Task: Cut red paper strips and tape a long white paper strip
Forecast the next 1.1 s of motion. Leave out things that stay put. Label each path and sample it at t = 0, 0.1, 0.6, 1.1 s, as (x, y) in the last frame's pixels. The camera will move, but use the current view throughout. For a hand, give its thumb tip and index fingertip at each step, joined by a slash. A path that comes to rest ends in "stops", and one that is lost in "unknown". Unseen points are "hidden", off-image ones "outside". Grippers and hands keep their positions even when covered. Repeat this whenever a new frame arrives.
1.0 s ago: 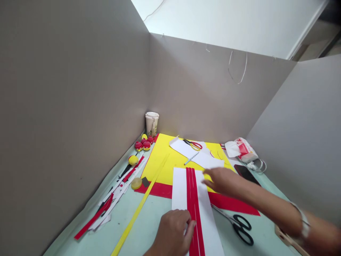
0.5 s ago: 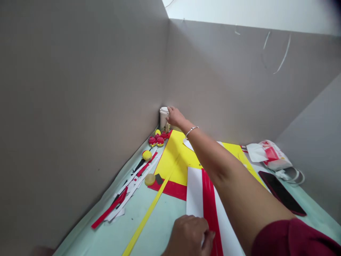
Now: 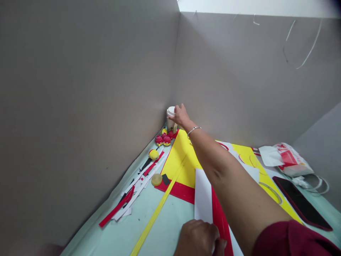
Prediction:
cream travel tumbler: (171, 122) (171, 123) (172, 123) (197, 125)
white tumbler lid: (172, 110) (172, 111) (172, 113) (209, 105)
left hand: (215, 241)/(215, 248) (215, 241)/(215, 247) (216, 240)/(215, 247) (206, 222)/(207, 219)
right hand: (168, 118)/(175, 110) (168, 118)/(174, 110) (169, 119)/(174, 109) (203, 114)/(205, 100)

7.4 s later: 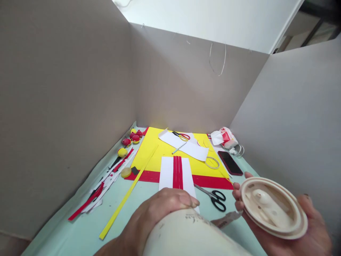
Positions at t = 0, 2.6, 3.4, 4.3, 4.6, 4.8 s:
cream travel tumbler: (192, 238) hidden hidden (218, 244) (196, 216) (192, 211)

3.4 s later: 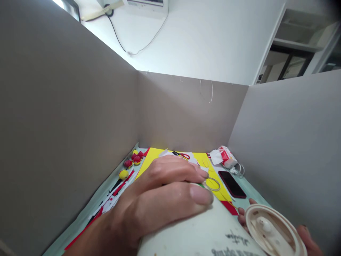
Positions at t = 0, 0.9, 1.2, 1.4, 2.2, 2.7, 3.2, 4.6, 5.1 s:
cream travel tumbler: hidden (193, 236) (191, 235) (191, 235) (172, 235) (163, 221) (160, 219) hidden hidden
white tumbler lid: hidden hidden hidden (269, 227) (186, 219) (172, 201) (167, 197) (161, 200) (160, 198)

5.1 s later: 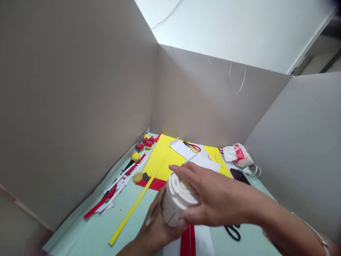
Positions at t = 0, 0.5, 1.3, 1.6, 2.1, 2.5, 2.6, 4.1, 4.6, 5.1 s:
cream travel tumbler: hidden (171, 211) (167, 200) (167, 198) (167, 156) (158, 124) stops
white tumbler lid: (183, 190) (182, 194) (176, 178) (175, 178) (177, 136) (161, 112) (159, 113) (157, 116) stops
right hand: (182, 218)/(171, 169) (181, 226)/(169, 169) (173, 205)/(169, 161) (174, 207)/(171, 159) (171, 146)/(177, 127) (155, 118)/(167, 108) (154, 119)/(165, 109) (193, 132)/(195, 132) (217, 149)/(218, 147) (221, 185)/(223, 202)

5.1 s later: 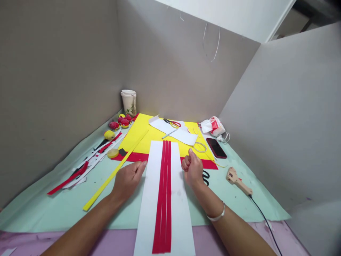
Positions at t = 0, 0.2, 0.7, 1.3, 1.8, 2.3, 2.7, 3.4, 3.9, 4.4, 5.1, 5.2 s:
crumpled white tissue: hidden hidden hidden hidden hidden hidden (212, 126) (167, 190) (167, 186) (165, 191) (180, 187) (179, 188)
red paper strip: (166, 185) (166, 185) (166, 185) (166, 185) (166, 185) (166, 185) (166, 185) (166, 185) (166, 185) (166, 185) (160, 180) (157, 182)
red paper strip: (161, 185) (161, 185) (161, 185) (161, 185) (161, 185) (161, 185) (161, 185) (161, 185) (161, 185) (161, 185) (156, 182) (154, 182)
left hand: (145, 164)/(137, 176) (155, 173)/(152, 176) (155, 176)/(158, 170) (152, 173)/(151, 170) (153, 176)/(151, 172) (153, 175)/(152, 173) (154, 174)/(153, 172) (159, 187)/(171, 179) (159, 189)/(171, 179) (160, 189)/(171, 179) (166, 200)/(172, 184) (163, 197)/(170, 182)
right hand: (190, 148)/(192, 162) (192, 152)/(194, 167) (184, 145)/(187, 155) (206, 132)/(206, 128) (217, 124)/(217, 121) (214, 137)/(215, 134) (212, 126)/(212, 127) (176, 189)/(169, 191) (172, 190)/(172, 192) (172, 198)/(167, 200) (186, 192)/(181, 184) (186, 194)/(179, 186)

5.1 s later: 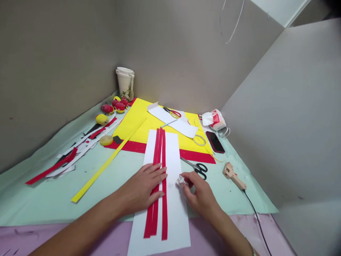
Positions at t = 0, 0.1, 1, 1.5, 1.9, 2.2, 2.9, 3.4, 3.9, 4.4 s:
crumpled white tissue: (181, 181) (180, 183) (167, 179) (161, 181) (161, 181) (163, 179) (178, 169) stops
red paper strip: (158, 173) (155, 174) (152, 174) stops
red paper strip: (153, 173) (150, 173) (148, 173) (148, 174) (148, 174) (148, 174) (148, 174) (148, 174) (147, 174) (145, 174)
left hand: (163, 193)/(170, 176) (160, 190)/(168, 174) (160, 190)/(167, 169) (159, 190)/(167, 168) (158, 190)/(167, 169) (159, 190)/(167, 169) (156, 179)/(163, 165) (156, 180)/(162, 170) (159, 191)/(156, 186) (155, 187)/(155, 184)
right hand: (184, 185)/(180, 177) (184, 187)/(178, 179) (174, 187)/(165, 172) (167, 184)/(160, 179) (169, 184)/(160, 180) (172, 181)/(164, 177) (172, 196)/(170, 186) (173, 189)/(167, 185) (176, 172)/(176, 166) (185, 173)/(181, 170)

